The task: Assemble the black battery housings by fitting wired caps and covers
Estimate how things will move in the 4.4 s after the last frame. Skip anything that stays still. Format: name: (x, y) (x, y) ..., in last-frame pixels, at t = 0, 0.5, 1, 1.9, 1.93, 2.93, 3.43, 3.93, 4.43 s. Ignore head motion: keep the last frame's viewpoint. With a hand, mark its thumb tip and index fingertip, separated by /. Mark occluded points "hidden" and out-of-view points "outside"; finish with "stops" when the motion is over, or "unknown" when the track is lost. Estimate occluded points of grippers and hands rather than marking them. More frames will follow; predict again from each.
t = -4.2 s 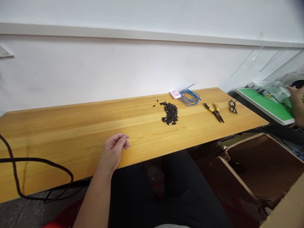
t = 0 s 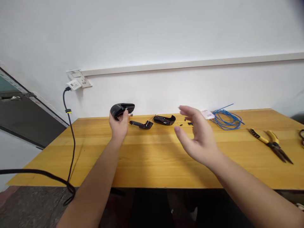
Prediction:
black battery housing with wired circuit board: (122, 110) (136, 102) (128, 108) (145, 112) (146, 112) (144, 115) (150, 116) (155, 119) (154, 124)
black battery housing shell: (142, 125) (154, 124) (154, 136) (157, 140) (157, 140) (153, 133) stops
left hand: (127, 111)/(122, 109) (140, 101)/(139, 104) (128, 108)/(132, 107) (148, 112)/(145, 116) (149, 112)/(146, 117) (149, 115)/(149, 117) (151, 117)/(151, 116) (157, 120)/(155, 118) (156, 117)/(156, 123)
right hand: (176, 130)/(177, 112) (148, 126)/(145, 124) (151, 130)/(149, 131) (153, 136)/(156, 140) (153, 136)/(156, 140) (154, 127)/(152, 127) (154, 121)/(154, 127) (156, 115)/(159, 127) (156, 122)/(160, 121)

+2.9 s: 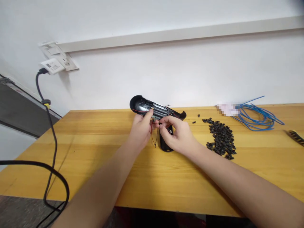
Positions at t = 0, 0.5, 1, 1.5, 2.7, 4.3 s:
black battery housing with wired circuit board: (149, 108) (156, 110) (163, 114) (162, 121) (165, 118) (152, 135)
left hand: (154, 109)/(155, 111) (158, 111)/(158, 110) (167, 116)/(164, 113) (166, 112)/(164, 119) (171, 120)/(171, 118) (161, 122)/(162, 131)
right hand: (162, 126)/(159, 125) (163, 117)/(162, 125) (167, 109)/(168, 125) (165, 118)/(170, 117) (176, 111)/(175, 114) (170, 130)/(166, 129)

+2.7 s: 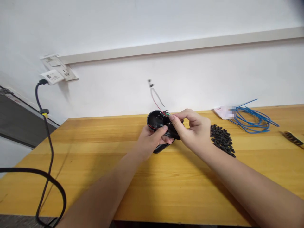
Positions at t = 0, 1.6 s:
black battery housing with wired circuit board: (162, 124) (150, 142)
left hand: (168, 126)/(168, 124) (159, 129)/(160, 138)
right hand: (172, 117)/(172, 121) (167, 136)/(164, 136)

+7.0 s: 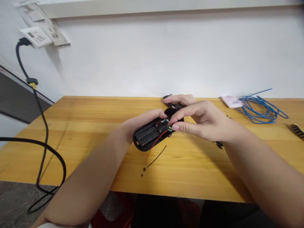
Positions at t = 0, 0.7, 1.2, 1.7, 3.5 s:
left hand: (169, 118)/(172, 129) (171, 132)/(173, 136) (165, 132)/(169, 136) (166, 129)/(168, 135) (164, 128)/(167, 135)
right hand: (172, 129)/(169, 129) (169, 113)/(168, 113) (169, 134)/(166, 132) (170, 132)/(167, 131) (167, 134)/(169, 144)

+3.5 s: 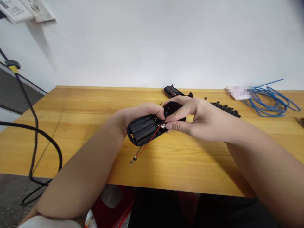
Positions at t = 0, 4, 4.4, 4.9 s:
black battery housing with wired circuit board: (153, 125) (159, 116) (159, 109) (161, 110)
left hand: (165, 120)/(168, 127) (170, 119)/(170, 113) (167, 112)/(166, 108) (169, 111)/(168, 106)
right hand: (168, 126)/(169, 136) (177, 112)/(169, 95) (168, 111)/(172, 103) (170, 114)/(170, 101)

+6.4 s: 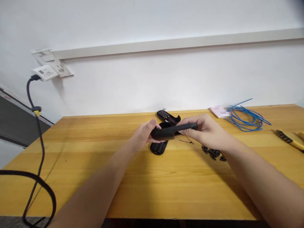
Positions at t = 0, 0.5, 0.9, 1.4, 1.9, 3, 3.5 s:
black battery housing with wired circuit board: (171, 131) (172, 138) (166, 131) (163, 126) (163, 130) (157, 130) (157, 131)
small black cap: hidden hidden (192, 125) (188, 122) (190, 114) (176, 135) (182, 129)
left hand: (153, 116)/(161, 129) (177, 148)/(175, 142) (164, 131)/(169, 134) (162, 130)/(167, 123) (171, 137)/(166, 125) (174, 142)/(165, 130) (175, 141)/(164, 130)
right hand: (176, 130)/(174, 132) (174, 131)/(185, 141) (196, 102)/(191, 114) (189, 126)/(187, 122) (187, 113)/(184, 119) (182, 136)/(165, 126) (182, 133)/(179, 132)

